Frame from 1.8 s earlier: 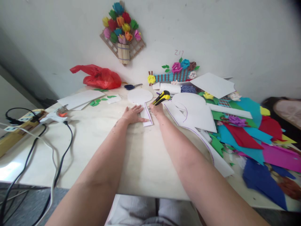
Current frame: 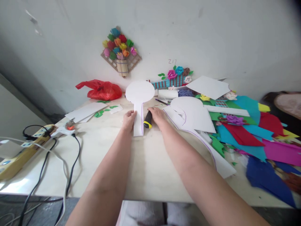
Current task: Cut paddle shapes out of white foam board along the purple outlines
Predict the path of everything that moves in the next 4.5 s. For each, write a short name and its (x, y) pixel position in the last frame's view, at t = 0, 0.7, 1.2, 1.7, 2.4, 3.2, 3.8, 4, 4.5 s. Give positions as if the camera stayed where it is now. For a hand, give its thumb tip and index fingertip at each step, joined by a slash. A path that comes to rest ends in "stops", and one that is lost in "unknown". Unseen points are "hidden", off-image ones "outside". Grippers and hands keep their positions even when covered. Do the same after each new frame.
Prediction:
white foam board paddle: (139, 103) (142, 103) (144, 103) (144, 103) (145, 104) (145, 105) (144, 103) (143, 102) (142, 102)
right hand: (152, 113)/(148, 110) (149, 108)/(147, 109) (149, 108)/(148, 108) (148, 107)/(148, 109) (149, 108)/(147, 111) (151, 109)/(149, 110) (148, 107)/(147, 109) (149, 109)/(146, 108) (146, 111)/(145, 113)

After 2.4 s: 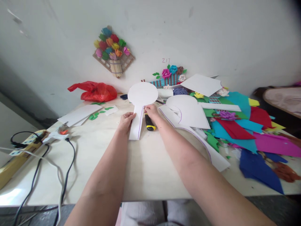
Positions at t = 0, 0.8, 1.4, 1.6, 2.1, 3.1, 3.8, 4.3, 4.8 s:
white foam board paddle: (140, 104) (141, 105) (140, 103) (138, 102) (137, 103) (134, 101) (133, 101) (123, 101) (125, 106)
left hand: (138, 114)/(136, 115) (137, 115)/(135, 115) (136, 113)/(135, 115) (136, 113)/(135, 114) (135, 112)/(134, 114) (134, 111)/(133, 112) (133, 111)/(132, 113) (122, 110)/(123, 113) (130, 112)/(128, 116)
right hand: (145, 108)/(143, 111) (147, 109)/(145, 110) (144, 107)/(143, 109) (144, 109)/(141, 108) (141, 111)/(140, 113) (141, 116)/(139, 118) (144, 110)/(144, 112) (149, 116)/(142, 117) (151, 116)/(144, 117)

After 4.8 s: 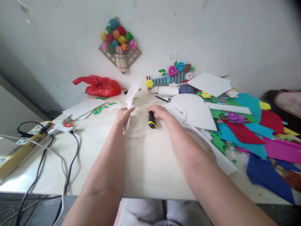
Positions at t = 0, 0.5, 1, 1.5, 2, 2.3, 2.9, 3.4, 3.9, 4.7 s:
white foam board paddle: (130, 102) (134, 101) (138, 105) (140, 108) stops
yellow and black utility knife: (152, 119) (151, 102) (166, 94) (163, 98) (157, 102) (153, 104) (154, 105) stops
left hand: (135, 108)/(131, 112) (132, 114)/(128, 112) (130, 117)/(129, 114) (132, 118)/(132, 115) (134, 117)/(132, 114) (138, 115)/(134, 114) (137, 116)/(134, 111) (137, 115)/(135, 111) (137, 118)/(134, 110) (139, 114)/(136, 111)
right hand: (155, 114)/(148, 114) (156, 105)/(157, 102) (159, 99)/(161, 97) (152, 99)/(157, 97) (147, 99)/(149, 101) (143, 104)/(144, 105) (143, 108)/(142, 107) (143, 111)/(143, 108) stops

